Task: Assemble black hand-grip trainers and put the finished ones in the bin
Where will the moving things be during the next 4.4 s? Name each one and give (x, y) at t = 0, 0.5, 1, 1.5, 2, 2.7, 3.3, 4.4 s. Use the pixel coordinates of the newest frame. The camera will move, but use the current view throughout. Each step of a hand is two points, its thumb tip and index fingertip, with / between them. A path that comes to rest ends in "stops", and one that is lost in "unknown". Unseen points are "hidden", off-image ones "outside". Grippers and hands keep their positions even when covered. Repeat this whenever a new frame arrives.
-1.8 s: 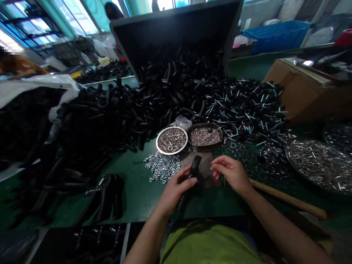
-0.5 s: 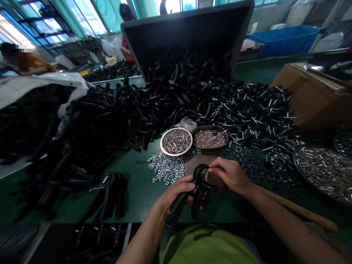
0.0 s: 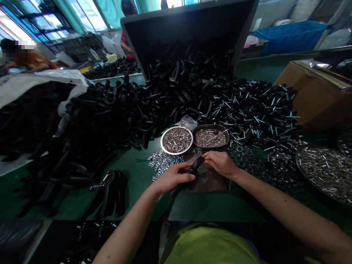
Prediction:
black hand-grip trainer: (193, 170) (199, 176) (198, 177) (197, 177) (198, 178) (198, 178) (198, 178) (96, 191)
wooden-handled hammer: (281, 201) (281, 201) (281, 201) (281, 201) (280, 198) (278, 194) (244, 170) (243, 180)
left hand: (194, 177)/(199, 168) (202, 189)/(203, 171) (204, 194)/(194, 171) (202, 194)/(195, 173) (201, 195)/(195, 174) (202, 195)/(199, 175) (203, 195)/(200, 175) (90, 198)/(95, 184)
right hand: (204, 161)/(203, 162) (215, 159)/(214, 161) (213, 165)/(213, 165) (207, 168)/(208, 169) (202, 169)/(206, 167) (251, 184)/(253, 181) (236, 173)/(228, 161) (244, 184)/(240, 168)

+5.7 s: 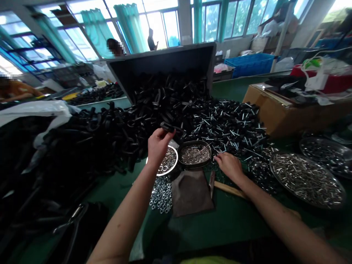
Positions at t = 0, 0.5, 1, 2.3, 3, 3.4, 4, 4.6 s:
black straight grip handle: (168, 128) (127, 218) (152, 215) (174, 216) (189, 219) (180, 228) (185, 226) (185, 214)
small metal spring assembly: hidden hidden (207, 183) (187, 206) (186, 207) (186, 208) hidden hidden
left hand: (172, 131)/(172, 131) (140, 210)/(139, 210) (146, 215)/(153, 208) (187, 216)/(184, 217) (200, 223)/(196, 218) (186, 215)/(187, 224) (179, 200)/(194, 215) (195, 212)/(195, 217)
right hand: (217, 157)/(218, 160) (214, 160)/(216, 157) (208, 185)/(207, 179) (186, 204)/(186, 199) (188, 206)/(188, 209) (218, 171)/(218, 172) (185, 206)/(184, 208) (191, 204)/(190, 208)

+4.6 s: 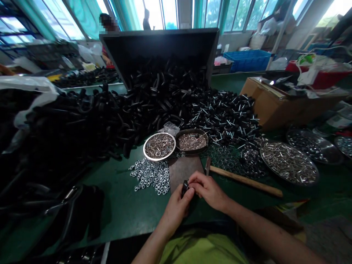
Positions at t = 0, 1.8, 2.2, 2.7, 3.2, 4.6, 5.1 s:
black straight grip handle: (185, 191) (173, 183) (172, 179) (181, 183) (182, 184) (182, 187) (185, 185)
small metal spring assembly: hidden (165, 173) (174, 165) (182, 173) (186, 173) hidden (186, 174)
left hand: (194, 187)/(193, 193) (168, 178)/(171, 183) (178, 180)/(166, 175) (187, 191)/(180, 181) (189, 194)/(181, 179) (187, 193)/(180, 177) (187, 194)/(185, 172)
right hand: (191, 182)/(189, 185) (179, 179)/(176, 176) (180, 175)/(179, 177) (171, 151)/(172, 153) (160, 143)/(159, 143) (180, 176)/(179, 177) (186, 146)/(187, 145)

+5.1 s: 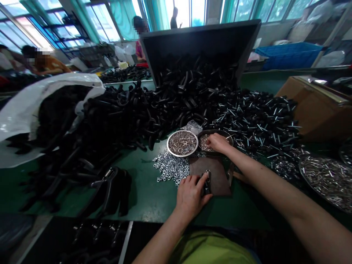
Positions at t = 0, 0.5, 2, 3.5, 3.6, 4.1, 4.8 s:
wooden-handled hammer: (242, 178) (242, 178) (273, 194) (276, 194) (276, 194) (281, 191) (281, 191)
black straight grip handle: (207, 186) (193, 182) (205, 185) (204, 182) (203, 180) (225, 196) (225, 193)
small metal spring assembly: (208, 175) (198, 164) (211, 176) (211, 176) (210, 172) (217, 172) (216, 171)
left hand: (209, 196)/(208, 174) (192, 169)/(194, 167) (209, 196)/(205, 175) (211, 193)/(201, 178) (214, 189)/(202, 175) (164, 146)/(162, 142) (163, 152)/(163, 156)
right hand: (208, 147)/(208, 146) (210, 148)/(208, 147) (230, 178)/(227, 175) (248, 183)/(246, 173) (246, 183)/(244, 171) (218, 177)/(217, 178) (220, 175)/(216, 175)

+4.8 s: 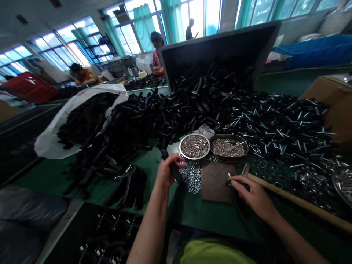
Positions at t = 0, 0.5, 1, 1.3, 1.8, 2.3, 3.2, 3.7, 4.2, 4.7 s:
black straight grip handle: (239, 201) (242, 197) (232, 222) (231, 210) (232, 221) (227, 202) (227, 202) (227, 202) (227, 202) (228, 204)
black hooked grip handle: (173, 167) (212, 188) (216, 195) (215, 194) (215, 195) (211, 197) (211, 197) (211, 197) (211, 197) (213, 190)
small metal spring assembly: (229, 177) (229, 178) (229, 186) (226, 187) (222, 188) (218, 178) stops
left hand: (176, 154)/(176, 157) (238, 208)/(227, 191) (233, 201)/(221, 180) (228, 206)/(215, 171) (229, 209)/(217, 177) (189, 150)/(189, 149) (197, 168)/(196, 170) (211, 180)/(209, 183) (214, 180)/(213, 184) (216, 189)/(217, 187)
right hand: (233, 181)/(229, 181) (235, 191)/(227, 191) (235, 194)/(230, 192) (221, 188)/(220, 195) (220, 187)/(221, 189) (206, 152)/(205, 154) (222, 166)/(218, 161) (220, 170)/(216, 167) (215, 174)/(214, 170) (269, 187)/(270, 185)

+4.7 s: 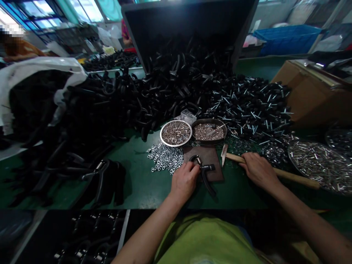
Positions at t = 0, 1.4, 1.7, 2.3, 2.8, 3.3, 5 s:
wooden-handled hammer: (268, 170) (244, 165) (244, 165) (244, 165) (244, 165) (244, 165) (234, 154)
black straight grip handle: (208, 183) (189, 174) (192, 171) (191, 175) (191, 175) (191, 175) (191, 182)
black hooked grip handle: (194, 172) (205, 172) (207, 173) (207, 178) stops
left hand: (198, 172)/(199, 169) (208, 181)/(204, 170) (206, 167)/(206, 158) (202, 131)/(202, 131) (204, 129)/(203, 128) (203, 129)/(201, 131) (207, 168)/(201, 167)
right hand: (243, 163)/(244, 161) (226, 142)/(225, 142) (216, 135)/(218, 133) (215, 137)/(213, 135) (205, 155)/(204, 156) (204, 155)/(204, 156) (229, 157)/(221, 149)

